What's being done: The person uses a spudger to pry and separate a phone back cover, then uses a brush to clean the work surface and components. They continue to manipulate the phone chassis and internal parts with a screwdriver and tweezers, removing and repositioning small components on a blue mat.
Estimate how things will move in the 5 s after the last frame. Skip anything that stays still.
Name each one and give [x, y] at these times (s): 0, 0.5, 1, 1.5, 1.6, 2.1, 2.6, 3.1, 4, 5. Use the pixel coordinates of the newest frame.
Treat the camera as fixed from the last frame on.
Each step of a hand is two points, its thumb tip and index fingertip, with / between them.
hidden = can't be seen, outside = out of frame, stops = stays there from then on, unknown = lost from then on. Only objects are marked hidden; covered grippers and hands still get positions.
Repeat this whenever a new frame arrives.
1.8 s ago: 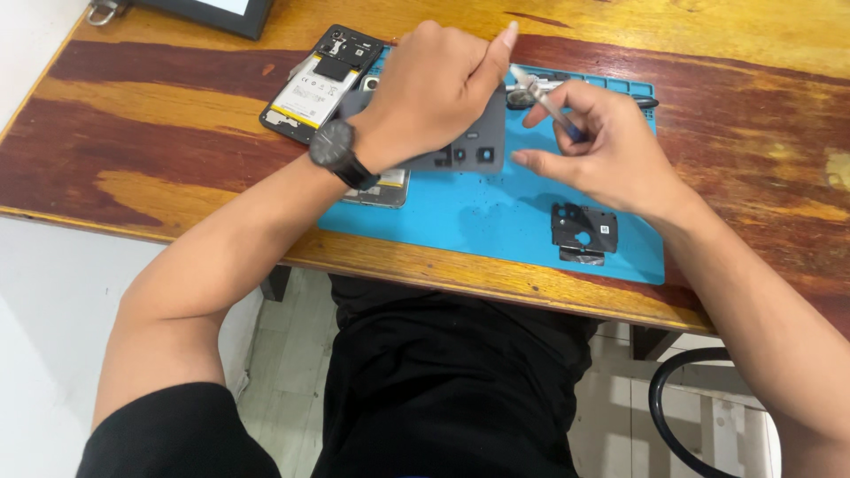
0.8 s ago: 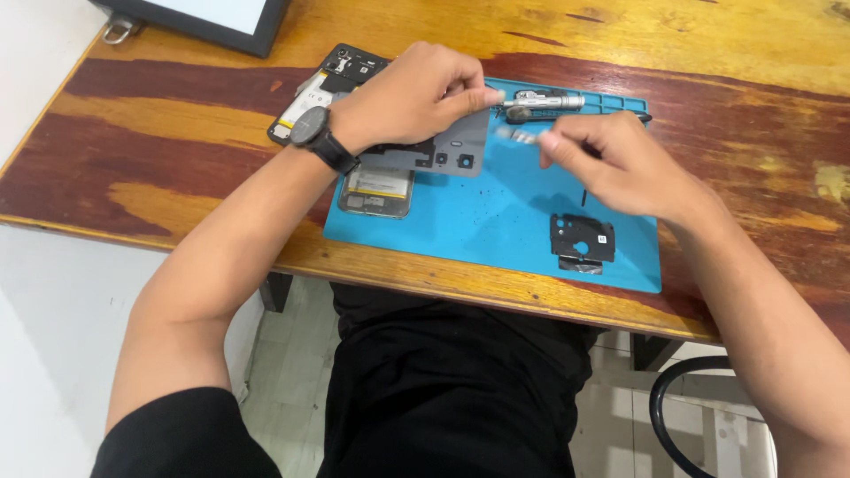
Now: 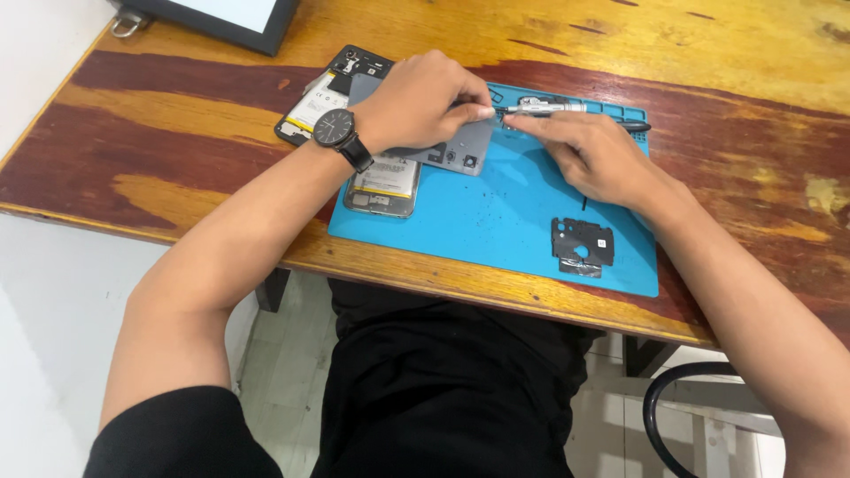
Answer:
phone back cover, black outside and grey inside: [428, 143] [446, 144] [444, 140] [444, 142] [445, 143] [445, 141] [448, 143] stops
metal scalpel-like pry tool: [521, 122] [519, 126] [528, 125] [526, 144] [526, 140] [526, 137] [523, 152] [533, 129] [530, 121] [522, 158]
left hand: [487, 112]/[483, 107] [491, 97]/[478, 99] stops
right hand: [548, 146]/[508, 116] [548, 145]/[507, 113] [549, 143]/[515, 107] [539, 157]/[507, 135] [541, 155]/[509, 130] [541, 154]/[511, 128] [539, 165]/[508, 145] [546, 147]/[523, 124] [542, 135]/[519, 109] [539, 170]/[509, 153]

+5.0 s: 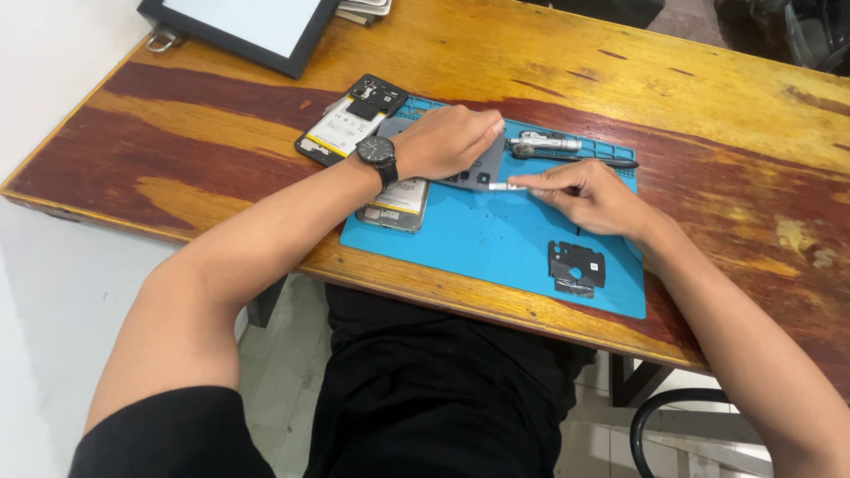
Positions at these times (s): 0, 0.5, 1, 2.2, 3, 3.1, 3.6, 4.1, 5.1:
phone back cover, black outside and grey inside: [458, 166] [461, 166] [460, 166] [467, 162] [471, 162] [471, 162] [472, 155] [471, 157] [454, 177]
metal scalpel-like pry tool: [521, 187] [538, 151] [521, 170] [524, 151] [524, 153] [523, 153] [518, 168] [517, 159] [525, 167]
left hand: [500, 129]/[483, 138] [500, 128]/[485, 136] [501, 124]/[487, 138] [500, 118]/[492, 132] [501, 118]/[493, 135] [502, 117]/[494, 133] [496, 107]/[486, 128] [498, 109]/[486, 127] [499, 139]/[480, 150]
right hand: [536, 199]/[510, 182] [547, 163]/[529, 141] [529, 188]/[510, 164] [533, 169]/[522, 141] [531, 169]/[514, 144] [532, 169]/[517, 145] [525, 185]/[510, 161] [525, 175]/[512, 149] [535, 183]/[515, 158]

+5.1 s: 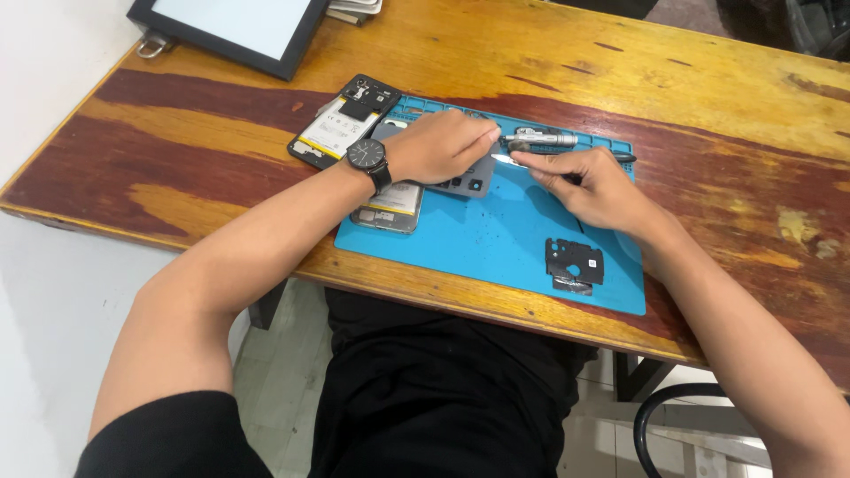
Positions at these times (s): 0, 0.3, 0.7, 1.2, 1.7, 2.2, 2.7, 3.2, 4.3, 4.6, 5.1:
phone back cover, black outside and grey inside: [452, 175] [458, 164] [452, 175] [446, 177] [455, 174] [493, 130] [445, 172] [449, 188] stops
metal scalpel-like pry tool: [522, 163] [515, 206] [526, 163] [525, 183] [543, 177] [596, 140] [517, 173] [521, 161] [524, 151] [517, 166] [512, 161]
left hand: [496, 136]/[477, 147] [497, 125]/[479, 139] [499, 141]/[482, 144] [498, 147]/[487, 144] [507, 136]/[503, 128] [525, 121]/[503, 55] [493, 113]/[473, 122] [506, 129]/[465, 150] [506, 117]/[465, 148] [499, 91]/[461, 123] [498, 95]/[458, 134]
right hand: [533, 179]/[512, 155] [532, 214]/[511, 203] [546, 184]/[522, 157] [537, 193]/[514, 176] [542, 185]/[543, 187] [556, 156]/[554, 161] [531, 177]/[517, 182] [531, 170]/[533, 181] [530, 158]/[536, 166] [522, 174]/[526, 177] [516, 167]/[530, 179]

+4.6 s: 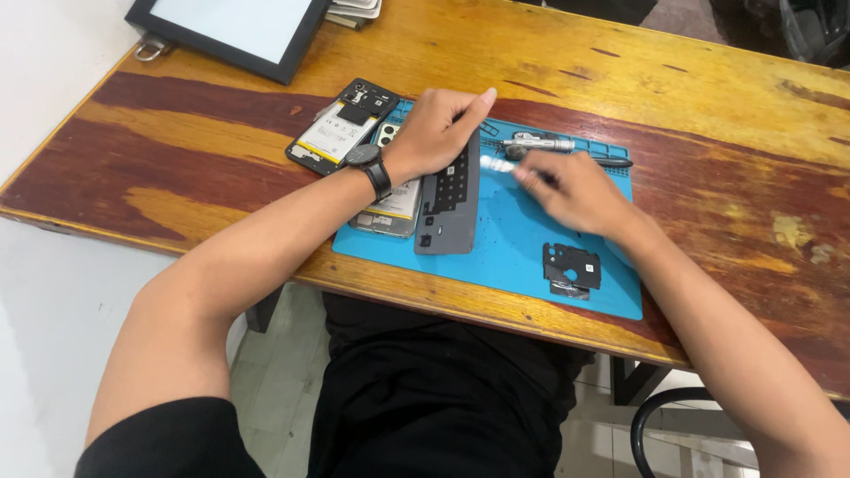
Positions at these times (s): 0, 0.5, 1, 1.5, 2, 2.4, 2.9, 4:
metal scalpel-like pry tool: [513, 169] [508, 164] [507, 157] [504, 167] [507, 154] [502, 167] [505, 153] [501, 171]
left hand: [494, 95]/[457, 127] [493, 99]/[455, 137] [493, 99]/[455, 136] [487, 96]/[450, 132] [481, 87]/[446, 128] [477, 81]/[445, 128] [480, 85]/[444, 126] [502, 122]/[465, 152]
right hand: [518, 177]/[522, 180] [512, 170]/[526, 182] [514, 164]/[525, 178] [507, 175]/[521, 186] [513, 162]/[523, 175] [506, 176]/[519, 187] [513, 164]/[520, 173] [507, 160]/[533, 193]

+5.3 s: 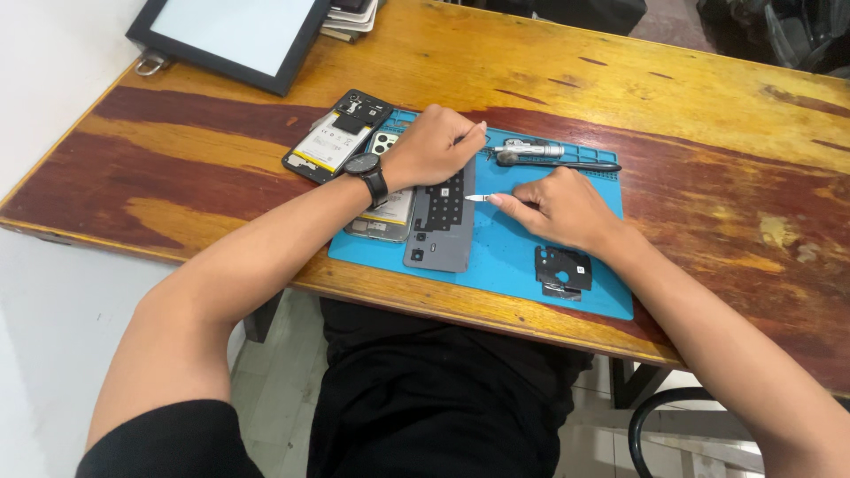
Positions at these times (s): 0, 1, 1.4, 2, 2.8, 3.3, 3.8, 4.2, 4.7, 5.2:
phone back cover, black outside and grey inside: [445, 203] [443, 194] [439, 189] [437, 184] stops
metal scalpel-like pry tool: [494, 199] [495, 192] [492, 199] [488, 199] [487, 202] [488, 200] [485, 214] [486, 187] [485, 220] [494, 193]
left hand: [486, 129]/[452, 153] [478, 128]/[451, 144] [465, 120]/[443, 140] [460, 109]/[440, 130] [460, 110]/[438, 129] [458, 109]/[438, 128] [461, 111]/[435, 130] [460, 112]/[436, 132] [453, 101]/[431, 125] [461, 107]/[442, 127]
right hand: [495, 204]/[534, 221] [496, 197]/[521, 214] [494, 206]/[525, 225] [492, 205]/[527, 229] [487, 206]/[521, 230] [490, 201]/[520, 224] [487, 218]/[530, 231] [490, 193]/[519, 216] [487, 225]/[528, 238] [494, 199]/[517, 216]

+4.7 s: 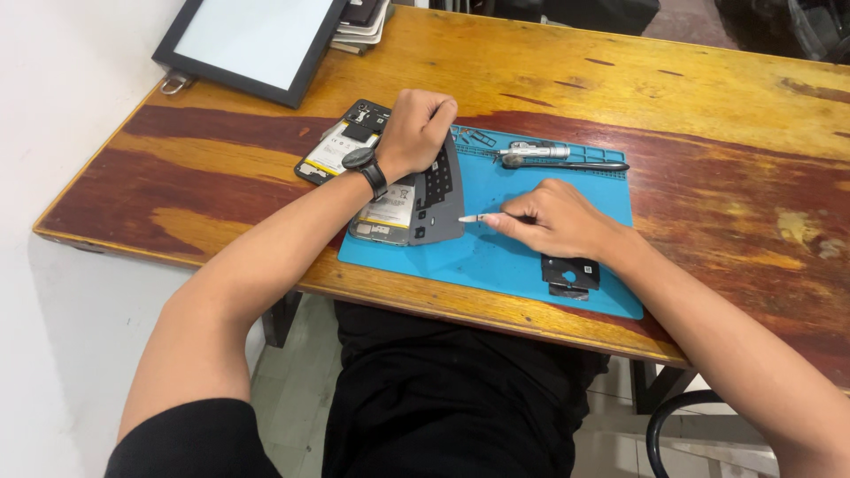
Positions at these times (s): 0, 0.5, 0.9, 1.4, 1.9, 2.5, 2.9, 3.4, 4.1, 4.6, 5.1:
phone back cover, black outside and grey inside: [437, 181] [443, 180] [440, 190] [433, 160] [416, 125] stops
metal scalpel-like pry tool: [487, 218] [495, 191] [502, 181] [570, 139] [603, 155] [580, 168] [550, 215] [561, 215] [546, 243] [586, 181] [605, 162]
black-handled brush: [564, 165] [564, 165] [564, 165] [564, 165] [566, 172] [556, 181] [525, 223] [538, 229] [523, 264] [554, 197] [581, 180]
left hand: [453, 101]/[432, 125] [460, 106]/[442, 127] [473, 123]/[454, 135] [453, 69]/[418, 109] [401, 51]/[391, 70] [404, 66]/[391, 81] [404, 69]/[392, 83] [406, 73]/[393, 86] stops
right hand: [489, 222]/[531, 234] [496, 196]/[520, 213] [502, 185]/[525, 199] [559, 173]/[580, 168] [590, 189]/[595, 174] [570, 185]/[576, 183] [541, 232]/[548, 241] [554, 236]/[573, 252] [544, 267]/[556, 275] [567, 206]/[583, 219] [590, 188]/[604, 193]

